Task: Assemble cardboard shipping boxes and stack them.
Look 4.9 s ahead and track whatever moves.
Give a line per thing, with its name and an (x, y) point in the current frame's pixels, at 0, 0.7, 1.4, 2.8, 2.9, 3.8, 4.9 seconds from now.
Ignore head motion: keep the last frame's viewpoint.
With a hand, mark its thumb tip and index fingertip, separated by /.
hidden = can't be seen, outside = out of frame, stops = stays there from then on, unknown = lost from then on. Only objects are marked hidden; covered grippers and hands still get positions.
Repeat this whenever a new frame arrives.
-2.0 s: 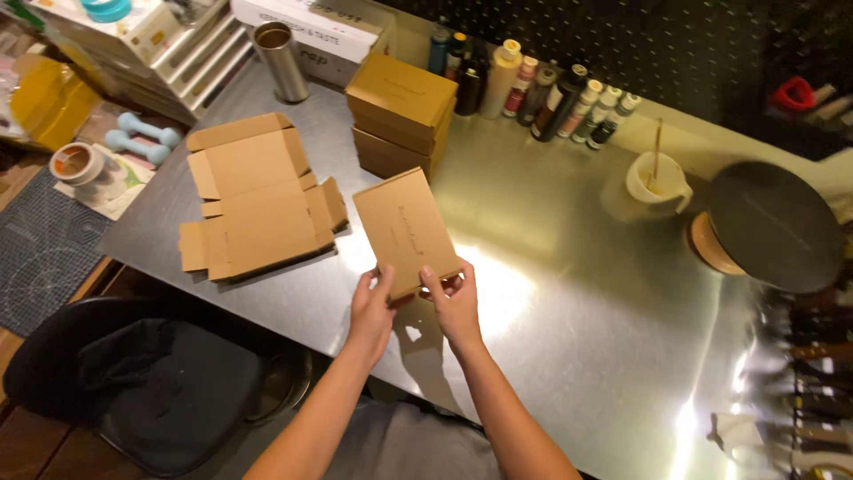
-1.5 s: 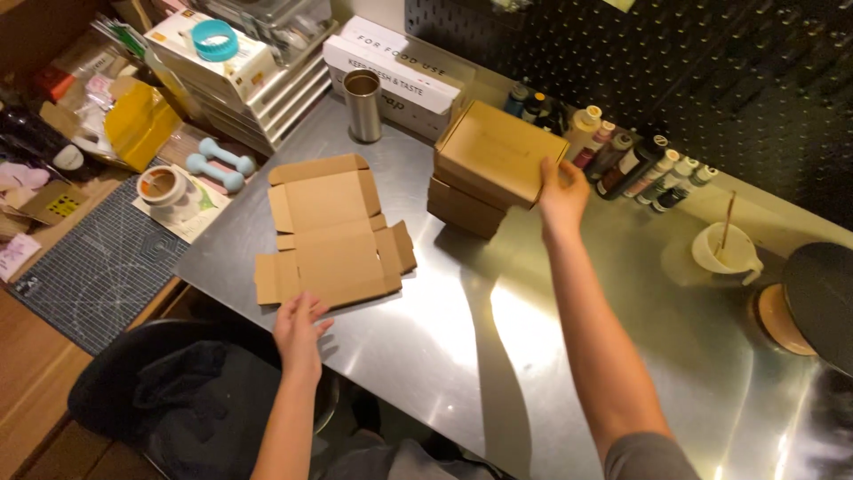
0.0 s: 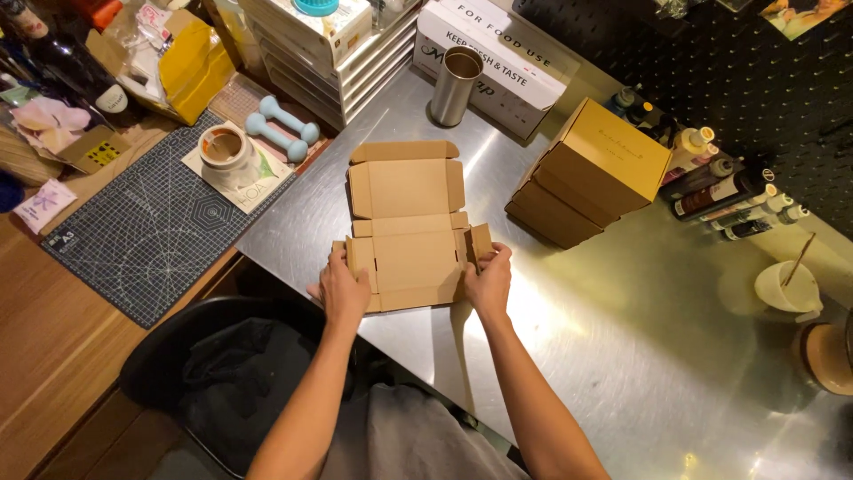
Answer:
brown cardboard box blank with flaps: (411, 229) (425, 195) (509, 263) (604, 456) (610, 457) (586, 414) (598, 428)
left hand: (367, 269)/(347, 250) (352, 243)/(357, 235) (442, 300)/(437, 292) (613, 348)/(658, 379) (644, 366)/(670, 387) (608, 337)/(650, 360) (635, 347)/(650, 371)
right hand: (469, 262)/(491, 244) (510, 239)/(501, 241) (558, 335)/(550, 334) (656, 439)/(644, 433) (652, 437)/(645, 425) (667, 408)/(645, 391) (662, 400)/(647, 391)

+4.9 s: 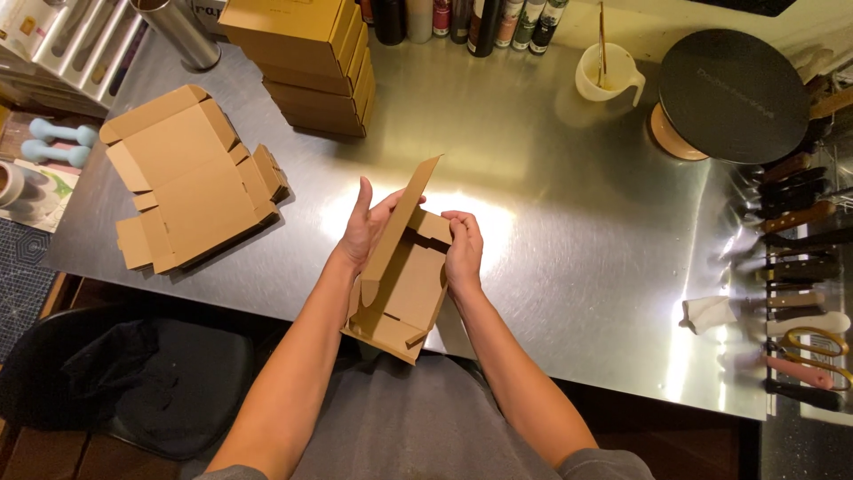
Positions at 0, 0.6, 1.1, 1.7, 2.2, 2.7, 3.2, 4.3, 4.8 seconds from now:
brown cardboard box blank with flaps: (400, 269) (409, 255) (411, 192) (410, 201) (407, 192) (411, 191) (404, 185) (437, 211) (433, 230)
left hand: (362, 179)/(424, 197) (347, 198)/(387, 201) (434, 249)/(435, 249) (408, 242)/(397, 239) (399, 234)/(374, 226) (400, 234)/(379, 231) (379, 218)/(375, 219) (361, 240)/(316, 194) (371, 286)/(369, 221)
right hand: (457, 218)/(444, 217) (463, 213)/(457, 209) (468, 222)/(462, 213) (450, 241)/(454, 243) (450, 228)/(448, 243) (446, 233)/(454, 251) (433, 238)/(440, 256) (468, 254)/(463, 233) (476, 248)/(472, 227)

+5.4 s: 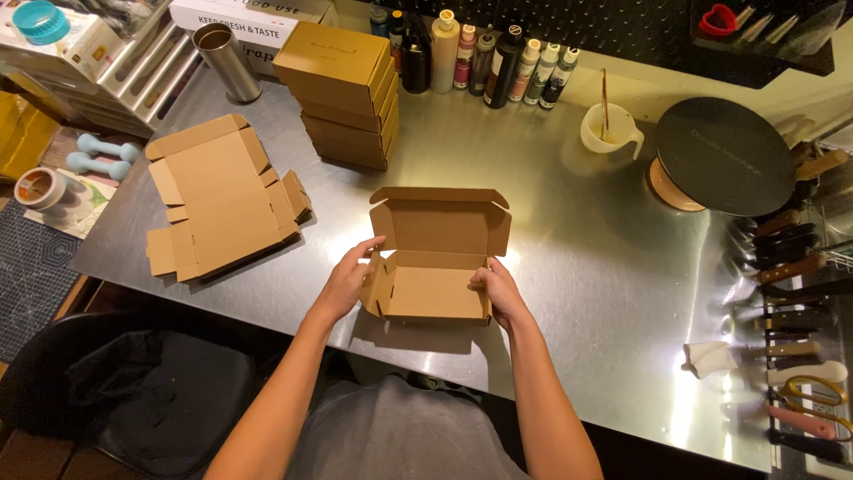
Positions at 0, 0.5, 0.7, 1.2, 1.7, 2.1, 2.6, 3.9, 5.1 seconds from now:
brown cardboard box blank with flaps: (436, 260) (427, 257) (425, 265) (431, 258) (402, 209) (399, 202) (401, 201) (371, 231) (374, 217)
left hand: (370, 270)/(385, 241) (374, 251)/(363, 242) (379, 250)/(377, 240) (394, 252)/(401, 252) (376, 231)/(377, 225) (366, 226)/(374, 224) (381, 247)/(369, 224) (331, 251)/(332, 231) (349, 241)/(350, 241)
right hand: (475, 278)/(471, 266) (464, 270)/(459, 263) (464, 265)/(461, 253) (471, 263)/(472, 252) (422, 282)/(488, 237) (391, 276)/(483, 221) (397, 279)/(486, 221) (426, 213)/(431, 199) (414, 213)/(414, 209)

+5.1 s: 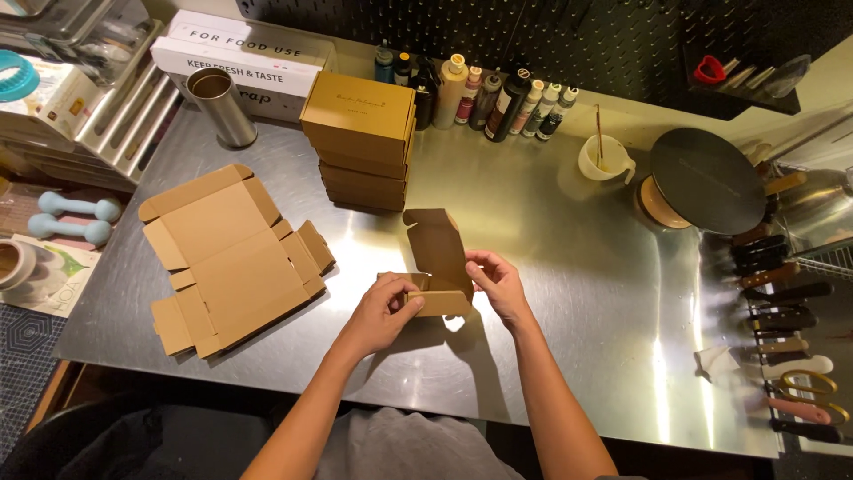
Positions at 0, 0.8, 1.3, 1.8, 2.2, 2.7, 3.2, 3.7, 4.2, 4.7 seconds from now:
brown cardboard box blank with flaps: (435, 271) (426, 272) (425, 274) (438, 270) (436, 264) (422, 275) (412, 267) (420, 285) (432, 292) (425, 279)
left hand: (421, 300)/(416, 299) (413, 288)/(409, 283) (433, 283)/(413, 262) (362, 257)/(366, 247) (389, 275)/(390, 256) (369, 264)/(379, 258) (355, 252)/(382, 251) (361, 263)/(379, 258) (403, 293)/(390, 259) (407, 303)/(387, 273)
right hand: (471, 263)/(465, 257) (444, 273)/(439, 251) (431, 305)/(440, 260) (479, 299)/(475, 261) (500, 269)/(469, 258) (469, 292)/(467, 244) (464, 302)/(458, 236) (483, 260)/(462, 241) (521, 237)/(462, 227) (444, 256)/(459, 223)

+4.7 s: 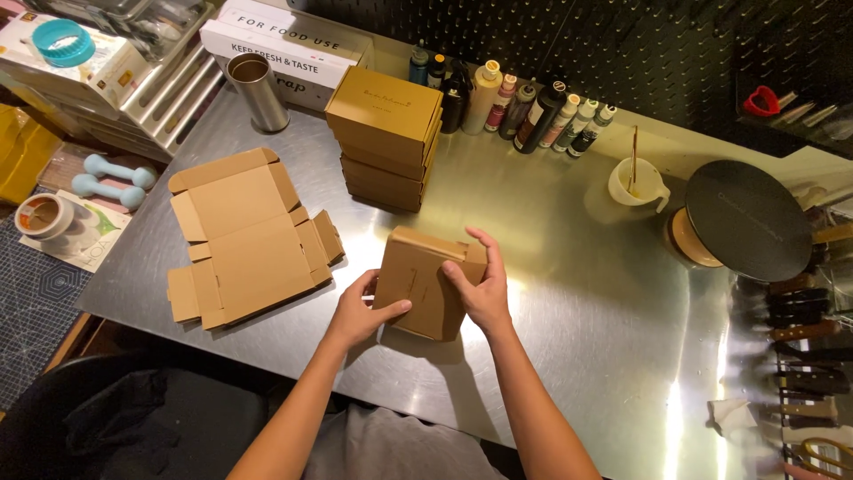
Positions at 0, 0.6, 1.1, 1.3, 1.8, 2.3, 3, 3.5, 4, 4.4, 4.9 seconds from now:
brown cardboard box blank with flaps: (426, 284) (414, 303) (414, 314) (413, 315) (411, 317) (400, 323) (446, 235) (433, 241) (408, 282) (403, 297) (403, 285)
left hand: (405, 305)/(390, 272) (414, 279)/(394, 254) (384, 265)/(384, 268) (376, 268)/(379, 265) (360, 271)/(367, 266) (369, 252)/(379, 253) (403, 283)/(387, 265) (390, 280)/(387, 277) (373, 278)/(362, 265) (358, 276)/(359, 277) (365, 270)/(362, 263)
right hand: (447, 263)/(467, 231) (442, 256)/(451, 245) (439, 253)/(450, 256) (445, 254)/(446, 254) (444, 263)/(428, 257) (430, 254)/(417, 244) (490, 245)/(488, 229) (476, 250)/(488, 233) (451, 266)/(449, 261) (440, 272)/(443, 303) (435, 270)/(445, 278)

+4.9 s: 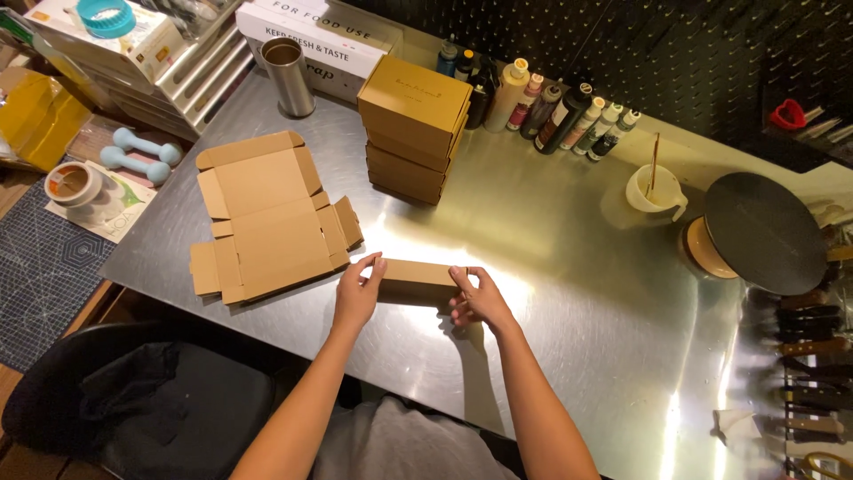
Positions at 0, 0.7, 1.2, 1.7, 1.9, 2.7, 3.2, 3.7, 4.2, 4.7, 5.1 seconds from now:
folded brown cardboard box: (414, 103) (414, 103) (414, 103) (414, 103) (400, 129) (398, 146) (406, 205) (605, 420) outside outside outside
brown cardboard box blank with flaps: (417, 281) (429, 85) (418, 69) (421, 80) (419, 85) (416, 106) (429, 161) (669, 388) outside outside outside
stack of brown cardboard boxes: (409, 169) (409, 169) (409, 169) (409, 169) (410, 173) (402, 189) (403, 234) (560, 400) outside outside outside
left hand: (384, 262)/(380, 256) (305, 228)/(296, 209) (209, 272)/(204, 269) (330, 107)/(340, 101) (356, 76)/(371, 71) (350, 111)/(375, 140) (368, 160)/(393, 186) (597, 336)/(590, 349) outside outside outside
right hand: (452, 267)/(460, 277) (457, 112)/(498, 81) (448, 73)/(465, 62) (481, 105)/(481, 116) (466, 112)/(464, 124) (465, 120)/(442, 135) (491, 195)/(466, 195) outside/(670, 456) outside outside outside

